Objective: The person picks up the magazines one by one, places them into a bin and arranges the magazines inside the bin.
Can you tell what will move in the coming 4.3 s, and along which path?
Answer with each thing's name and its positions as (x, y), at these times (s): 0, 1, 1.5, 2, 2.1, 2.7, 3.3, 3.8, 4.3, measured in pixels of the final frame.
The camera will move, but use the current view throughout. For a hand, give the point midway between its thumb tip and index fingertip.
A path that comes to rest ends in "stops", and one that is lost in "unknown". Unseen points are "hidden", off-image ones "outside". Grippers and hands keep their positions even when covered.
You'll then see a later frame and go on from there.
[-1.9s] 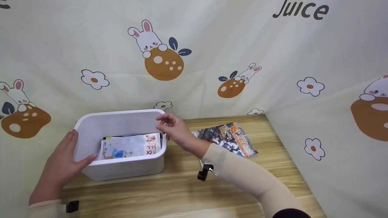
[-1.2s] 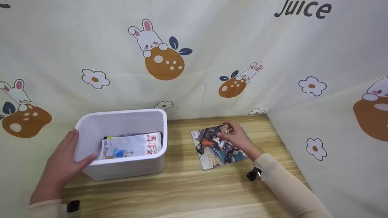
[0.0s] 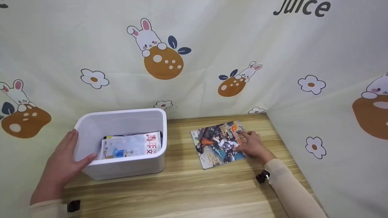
colorful magazine with orange title and anime cover: (224, 144) (223, 144) (222, 143) (222, 143) (221, 144) (220, 144) (219, 145) (219, 143) (218, 137)

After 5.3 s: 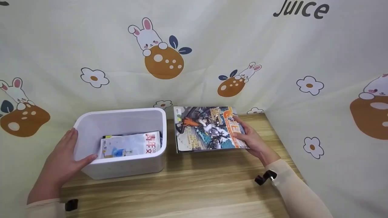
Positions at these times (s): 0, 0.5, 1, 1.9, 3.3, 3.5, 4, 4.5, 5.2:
colorful magazine with orange title and anime cover: (209, 128) (200, 123) (186, 119) (160, 121) (133, 126) (131, 125) (131, 125) (124, 128) (127, 133)
right hand: (231, 126) (224, 121) (211, 117) (186, 117) (161, 121) (159, 120) (157, 120) (150, 122) (143, 123)

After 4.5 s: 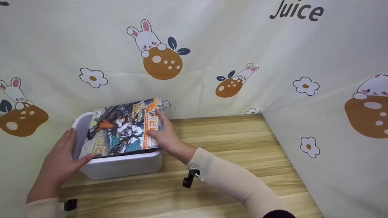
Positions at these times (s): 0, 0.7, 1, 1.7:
colorful magazine with orange title and anime cover: (123, 128) (126, 133) (126, 134) (128, 145)
right hand: (148, 122) (142, 123) (140, 122) (147, 121)

